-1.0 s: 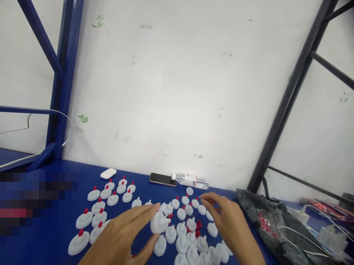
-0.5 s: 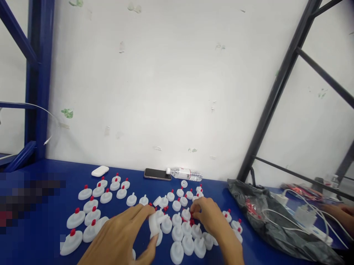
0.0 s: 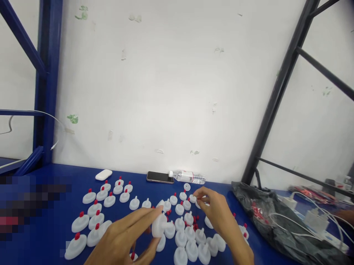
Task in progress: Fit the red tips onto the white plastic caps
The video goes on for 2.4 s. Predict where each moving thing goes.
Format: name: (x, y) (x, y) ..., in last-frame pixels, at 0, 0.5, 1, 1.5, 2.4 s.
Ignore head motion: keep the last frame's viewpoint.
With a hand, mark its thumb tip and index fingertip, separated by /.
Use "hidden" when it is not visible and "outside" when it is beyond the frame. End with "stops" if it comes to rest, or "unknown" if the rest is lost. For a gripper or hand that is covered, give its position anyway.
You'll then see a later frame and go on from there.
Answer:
small red tip: (197, 199) (169, 214) (162, 236) hidden hidden
left hand: (150, 229)/(163, 210) (148, 224)/(156, 204) (148, 223)/(156, 209) (148, 224)/(159, 209) (148, 225)/(160, 216)
right hand: (199, 200)/(193, 197) (160, 224)/(169, 215) (159, 252)/(154, 199) unknown

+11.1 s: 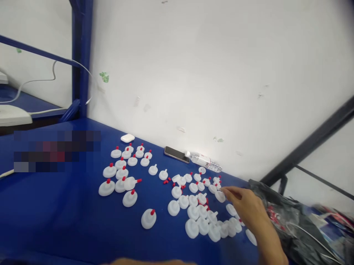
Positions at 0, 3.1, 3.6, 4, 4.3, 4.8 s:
white plastic cap: hidden (217, 209) (191, 209) (186, 208) (183, 208) (178, 194)
right hand: (225, 190)/(220, 192) (223, 204)/(220, 209) (211, 200)/(206, 198) (223, 208)/(220, 207) (222, 215)/(217, 213) (208, 195)/(204, 198)

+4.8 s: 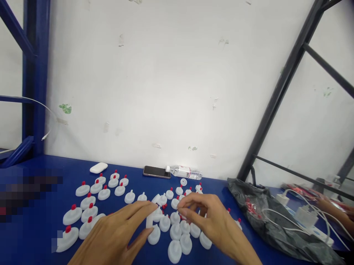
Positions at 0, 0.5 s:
right hand: (181, 209)/(178, 215) (164, 218)/(162, 216)

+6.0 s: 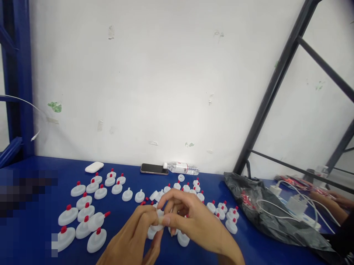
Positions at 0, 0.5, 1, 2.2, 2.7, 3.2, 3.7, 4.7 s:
white plastic cap: (158, 219) (159, 227) (160, 218) (153, 212) (152, 213) (152, 210) (122, 191) (128, 179)
small red tip: hidden hidden (155, 203) (154, 233) (154, 212) hidden hidden hidden
right hand: (156, 220)/(157, 211) (152, 224)/(149, 217) (151, 246)/(152, 216) (151, 226)/(149, 220) (144, 225)/(153, 228) (147, 220)/(159, 216) (167, 194)/(172, 208) (176, 186)/(173, 190)

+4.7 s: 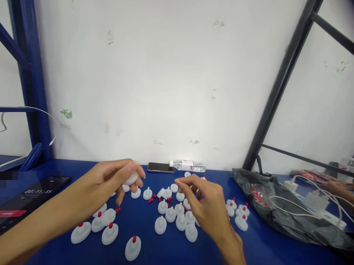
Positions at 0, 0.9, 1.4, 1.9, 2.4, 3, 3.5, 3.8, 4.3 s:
white plastic cap: (131, 177) (119, 199) hidden hidden hidden hidden hidden (114, 199) (114, 199)
white plastic cap: (148, 194) (148, 194) (148, 194) (148, 194) (145, 195) (147, 190) (155, 195) (158, 200) (155, 210)
small red tip: hidden hidden hidden hidden hidden hidden (177, 192) (167, 193) hidden
left hand: (138, 165)/(142, 181) (131, 188)/(130, 192) (138, 178)/(137, 183) (148, 179)/(151, 183) (149, 184)/(157, 174) (150, 190)/(159, 181) (155, 197)/(162, 187) (160, 207)/(167, 194) (162, 223)/(169, 198)
right hand: (179, 183)/(176, 187) (177, 184)/(186, 202) (192, 188)/(190, 193) (197, 208)/(194, 210) (200, 212)/(194, 216) (200, 223)/(194, 225) (175, 196)/(174, 193) (168, 200)/(167, 195) (161, 197)/(165, 196)

